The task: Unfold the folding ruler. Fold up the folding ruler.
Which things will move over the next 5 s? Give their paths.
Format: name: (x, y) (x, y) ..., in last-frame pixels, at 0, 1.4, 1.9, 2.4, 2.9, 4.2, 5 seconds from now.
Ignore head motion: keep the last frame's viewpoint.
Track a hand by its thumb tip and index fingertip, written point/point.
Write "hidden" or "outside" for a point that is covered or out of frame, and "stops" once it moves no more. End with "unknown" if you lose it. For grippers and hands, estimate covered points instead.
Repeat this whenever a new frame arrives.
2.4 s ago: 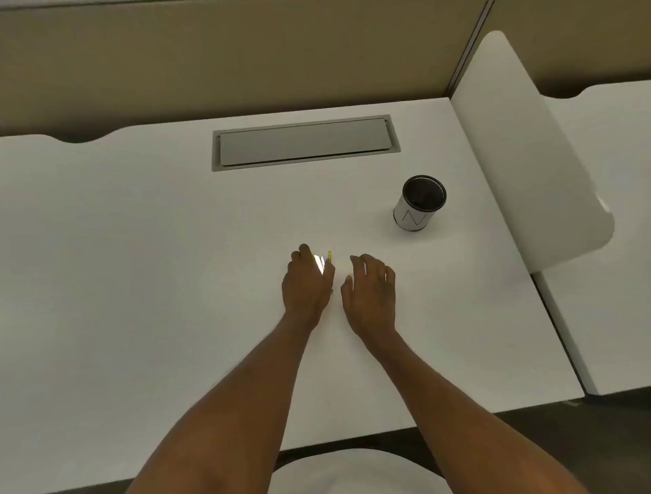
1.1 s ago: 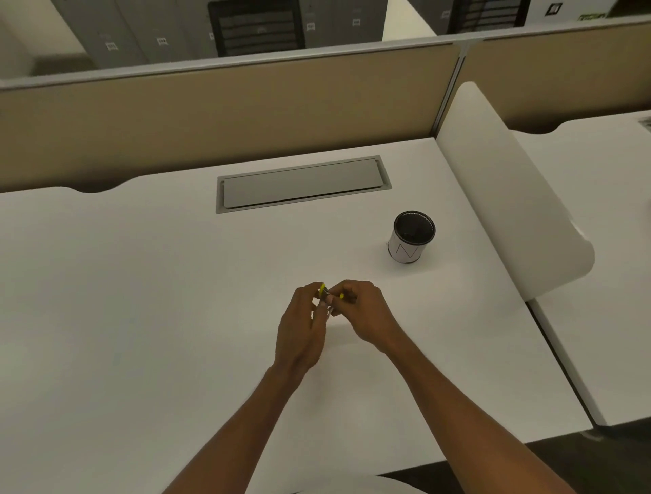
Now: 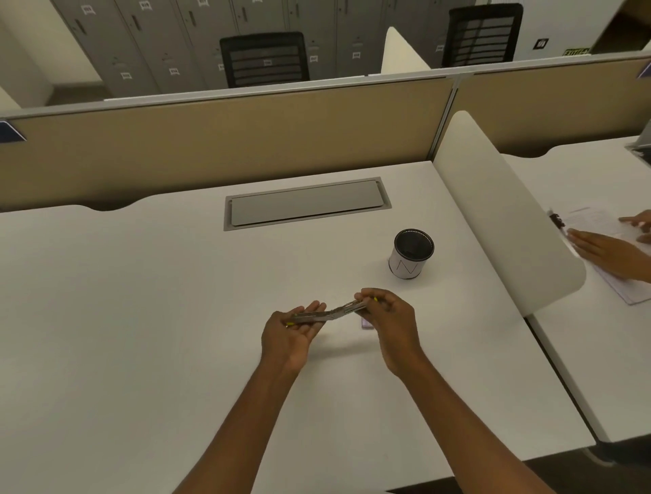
metal stapler with yellow tips: (332, 314) (346, 349) (348, 363) (342, 366) stops
left hand: (299, 317)/(305, 306) (349, 327)/(365, 335) (353, 333)/(369, 348) (351, 319)/(353, 352) (343, 330)/(355, 355) (345, 326)/(364, 350) (349, 341)/(360, 354)
right hand: (364, 301)/(361, 295) (349, 316)/(341, 317) (347, 330)/(346, 323) (347, 340)/(339, 324) (349, 313)/(342, 314) (353, 313)/(347, 310) (353, 334)/(348, 314)

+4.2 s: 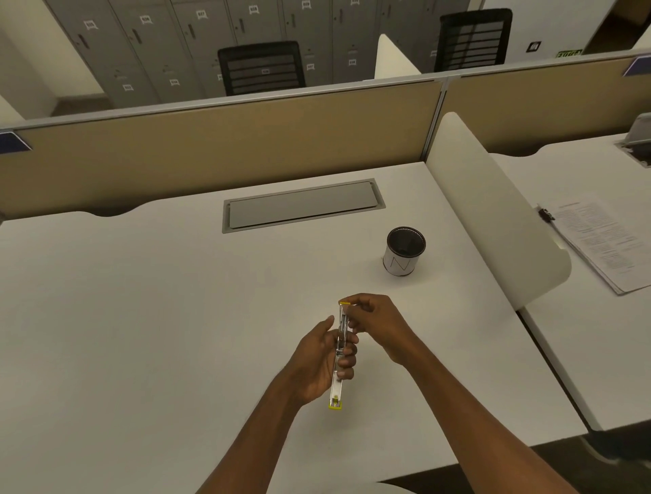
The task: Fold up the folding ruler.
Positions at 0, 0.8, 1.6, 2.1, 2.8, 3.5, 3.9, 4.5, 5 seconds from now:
metal stapler with yellow tips: (340, 354) (335, 359) (336, 359) (337, 358) (339, 367) (362, 304) (372, 263) (372, 245) (369, 252)
left hand: (338, 320)/(357, 343) (342, 333)/(353, 346) (339, 350)/(342, 348) (345, 356)/(347, 350) (339, 346)/(347, 354) (354, 313)/(363, 316) (357, 295)/(365, 298) (358, 286)/(363, 292) (349, 289)/(358, 293)
right hand: (346, 307)/(340, 304) (346, 327)/(341, 308) (346, 327)/(345, 327) (347, 325)/(346, 322) (350, 336)/(350, 334) (387, 272)/(384, 267) (413, 240)/(409, 236) (404, 258)/(411, 255) (402, 251)/(400, 248)

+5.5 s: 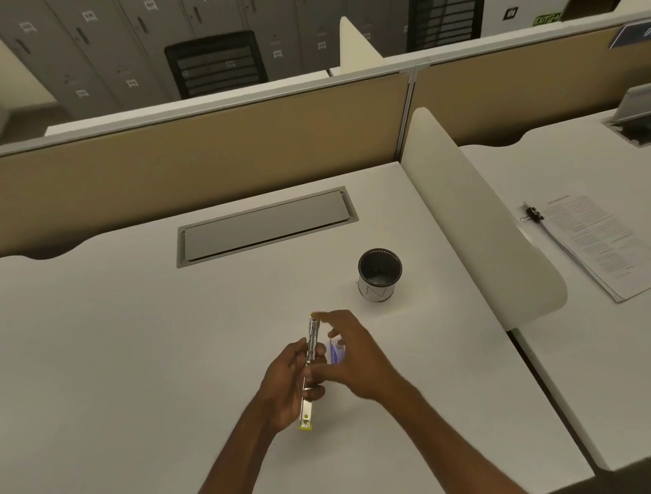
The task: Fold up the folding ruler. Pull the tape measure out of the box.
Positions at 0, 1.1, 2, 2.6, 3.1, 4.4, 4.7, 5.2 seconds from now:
metal stapler with yellow tips: (309, 371) (302, 395) (298, 377) (300, 400) stops
small blue staple box: (337, 350) hidden hidden (337, 353) (318, 339) (309, 360) (308, 369) (304, 375)
left hand: (310, 342)/(325, 353) (307, 370)/(320, 381) (302, 366)/(301, 372) (307, 359)/(281, 343) (307, 341)/(310, 334) (288, 361)/(284, 363) (306, 367)/(317, 359) (304, 368)/(317, 360)
right hand: (309, 371)/(312, 319) (298, 356)/(301, 345) (294, 336)/(304, 325) (336, 366)/(335, 338) (319, 356)/(320, 325) (337, 366)/(328, 344) (335, 369)/(321, 350) (322, 368)/(325, 369)

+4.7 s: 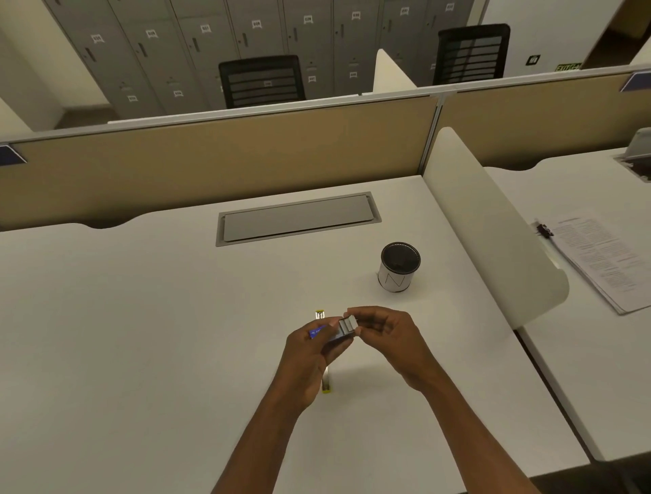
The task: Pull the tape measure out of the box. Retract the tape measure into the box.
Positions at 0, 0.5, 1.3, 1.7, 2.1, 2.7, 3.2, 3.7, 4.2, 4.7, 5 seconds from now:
small blue staple box: (335, 329) (330, 333) (329, 333) (331, 327) (334, 327) (333, 336) (328, 340) (347, 328) (362, 311) stops
strip of staples: hidden hidden hidden (357, 316) (379, 322) hidden hidden hidden hidden hidden hidden
left hand: (334, 325)/(343, 322) (332, 326)/(342, 324) (331, 325)/(339, 323) (331, 323)/(337, 320) (328, 322)/(337, 320) (326, 320)/(336, 320) (325, 322)/(336, 324) (350, 337)/(348, 310) (370, 330)/(361, 307) (307, 326)/(302, 325) (338, 341)/(314, 341)
right hand: (359, 329)/(350, 310) (349, 326)/(352, 326) (350, 329)/(354, 331) (357, 313)/(362, 314) (376, 314)/(364, 316) (352, 323)/(353, 323) (342, 333)/(340, 330) (354, 320)/(351, 319) (356, 322)/(364, 314) (356, 313)/(369, 315) (369, 307)/(379, 311)

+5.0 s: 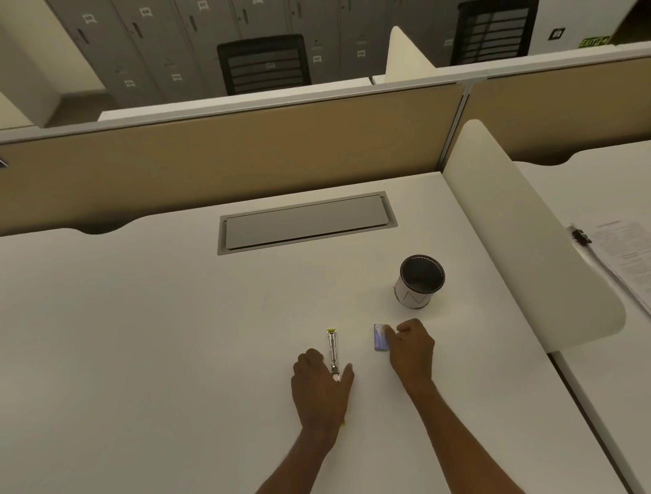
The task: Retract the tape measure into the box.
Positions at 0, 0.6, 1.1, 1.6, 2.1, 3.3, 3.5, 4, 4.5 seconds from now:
metal stapler with yellow tips: (335, 371) (329, 365) (330, 381) (325, 394) (326, 405) (343, 414) (344, 412) (354, 404) (355, 401)
small blue staple box: (381, 337) hidden hidden (390, 371) stops
strip of staples: hidden (370, 347) (358, 351) (348, 370) (344, 380) hidden hidden hidden hidden
left hand: (352, 368)/(327, 366) (334, 362)/(334, 363) (339, 370)/(338, 368) (336, 375)/(334, 371) (334, 384)/(334, 380) (346, 394)/(347, 387) (345, 394)/(348, 387) (346, 390)/(352, 379) (347, 392)/(350, 376)
right hand: (387, 328)/(398, 332) (371, 349)/(366, 345) (360, 358)/(362, 351) (349, 371)/(352, 368) (355, 379)/(350, 377) (352, 382)/(356, 366) (365, 378)/(365, 363) (358, 366)/(365, 345) (352, 381)/(367, 345)

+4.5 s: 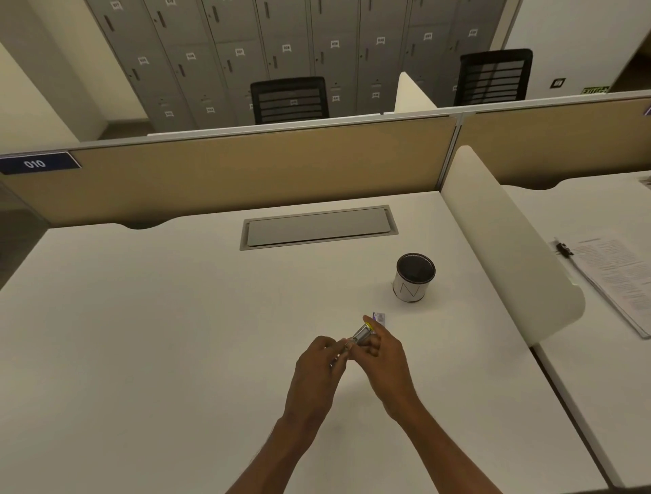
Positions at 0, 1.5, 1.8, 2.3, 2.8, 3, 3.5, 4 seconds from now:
metal stapler with yellow tips: (349, 343) (357, 353) (348, 355) (343, 361) (346, 362) (344, 359) (347, 343) (341, 330)
left hand: (344, 351)/(348, 340) (352, 358)/(346, 351) (349, 342)/(349, 324) (346, 339)/(349, 328) (345, 340)/(350, 333) (346, 336)/(349, 327) (348, 332)/(339, 328) (345, 314)/(329, 322)
right hand: (349, 341)/(364, 316) (359, 343)/(367, 327) (348, 341)/(346, 329) (342, 345)/(335, 337) (345, 345)/(337, 341) (345, 344)/(338, 336) (349, 336)/(345, 330) (379, 348)/(371, 343)

